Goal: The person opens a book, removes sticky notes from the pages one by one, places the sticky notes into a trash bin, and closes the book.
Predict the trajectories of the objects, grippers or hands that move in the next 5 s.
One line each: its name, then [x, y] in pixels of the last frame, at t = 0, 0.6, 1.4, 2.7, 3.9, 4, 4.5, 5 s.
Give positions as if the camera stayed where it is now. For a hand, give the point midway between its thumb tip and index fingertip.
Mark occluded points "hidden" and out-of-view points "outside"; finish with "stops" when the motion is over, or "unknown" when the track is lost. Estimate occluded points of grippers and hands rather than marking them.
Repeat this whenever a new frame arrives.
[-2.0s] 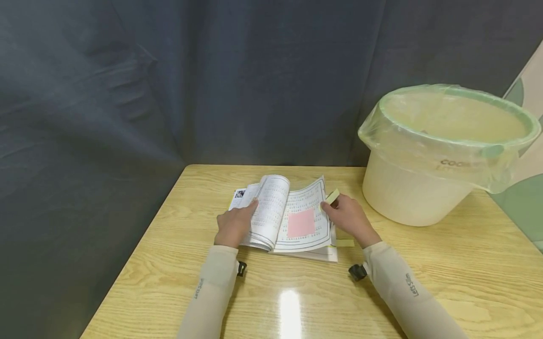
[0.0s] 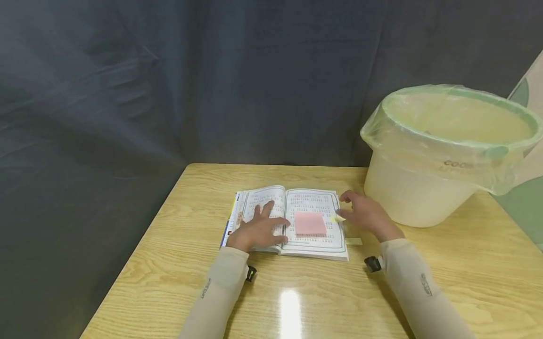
pink square sticky note: [310, 223] [303, 225] [301, 219] [321, 214] [335, 204] [335, 198] [356, 160] [434, 129]
right hand: [344, 208] [312, 233] [312, 226] [334, 212] [349, 204] [350, 199] [379, 170] [456, 150]

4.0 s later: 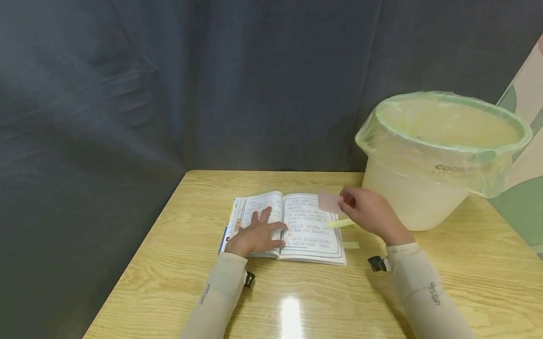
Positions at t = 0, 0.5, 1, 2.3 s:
pink square sticky note: [330, 202] [350, 165] [421, 134] [459, 112]
right hand: [346, 203] [373, 174] [444, 155] [487, 116]

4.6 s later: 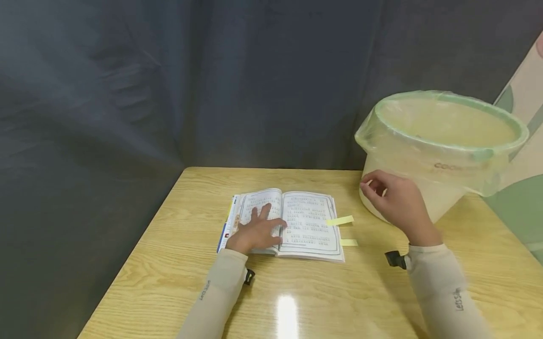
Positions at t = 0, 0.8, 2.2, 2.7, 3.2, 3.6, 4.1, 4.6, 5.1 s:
yellow sticky tab: [340, 220] [340, 220] [340, 222] [340, 222] [342, 221] [342, 221] [345, 218] [346, 217] [345, 204]
right hand: [368, 186] [357, 217] [359, 221] [360, 221] [360, 222] [360, 223] [362, 221] [363, 221] [360, 206]

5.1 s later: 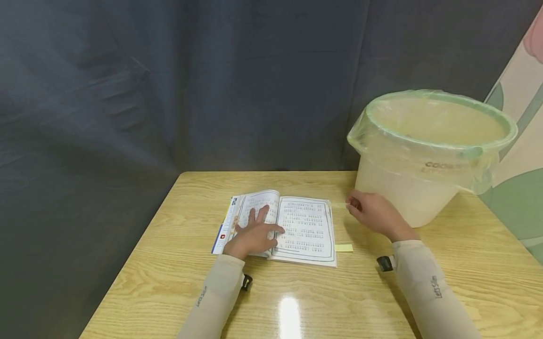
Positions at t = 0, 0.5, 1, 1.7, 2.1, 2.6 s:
yellow sticky tab: [339, 205] [341, 195] [343, 185] [394, 147] [429, 133] [438, 117]
right hand: [355, 207] [358, 197] [362, 189] [417, 152] [456, 137] [463, 110]

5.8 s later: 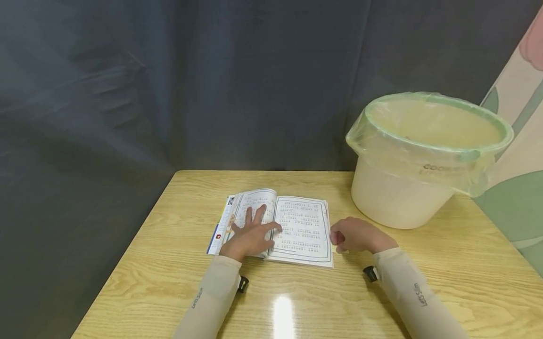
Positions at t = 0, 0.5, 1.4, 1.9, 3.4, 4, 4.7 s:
left hand: [282, 236] [281, 229] [293, 242] [287, 231] [244, 215] [269, 227] [284, 236]
right hand: [345, 249] [343, 249] [344, 248] [344, 247] [335, 234] stops

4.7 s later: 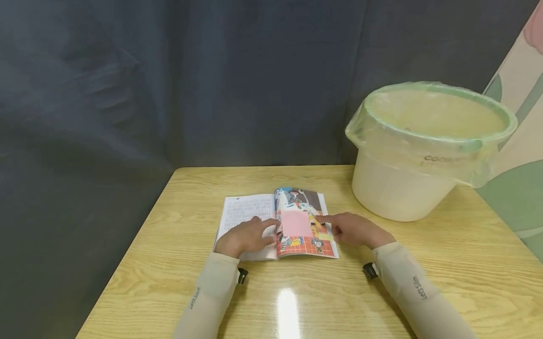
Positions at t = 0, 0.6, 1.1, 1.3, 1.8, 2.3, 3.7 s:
pink square sticky note: [296, 223] [296, 223] [296, 223] [297, 230] [300, 222] [308, 219] [334, 190]
right hand: [333, 227] [332, 233] [308, 234] [306, 230] [315, 226] [326, 222] [353, 195]

